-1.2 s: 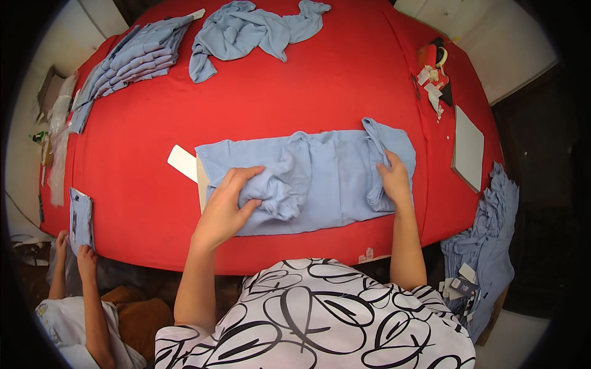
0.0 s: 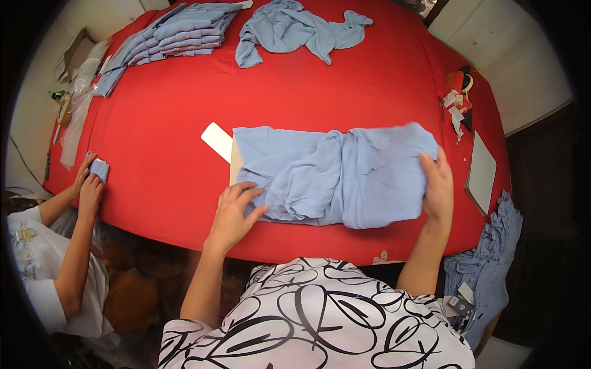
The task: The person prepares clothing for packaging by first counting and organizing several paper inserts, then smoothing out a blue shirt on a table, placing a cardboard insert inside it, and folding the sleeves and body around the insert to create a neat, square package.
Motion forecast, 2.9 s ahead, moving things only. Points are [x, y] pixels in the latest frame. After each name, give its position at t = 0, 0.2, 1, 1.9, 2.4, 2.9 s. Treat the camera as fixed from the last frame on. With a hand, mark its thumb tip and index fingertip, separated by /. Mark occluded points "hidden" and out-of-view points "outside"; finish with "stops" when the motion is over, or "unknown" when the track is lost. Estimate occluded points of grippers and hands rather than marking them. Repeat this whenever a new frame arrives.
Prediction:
light blue shirt folded around a cardboard insert: [334, 177] [290, 172] [273, 167] [286, 157] [286, 152] [287, 162]
left hand: [263, 209]/[259, 191] [246, 192]/[245, 181] [229, 159]/[220, 149] [237, 189]/[233, 186] [238, 162]/[243, 159] [237, 193]/[227, 189]
right hand: [418, 152]/[415, 143] [284, 180]/[288, 169] [285, 141]/[285, 114] [326, 188]/[336, 181] [336, 182]/[340, 183] [317, 214]/[325, 220]

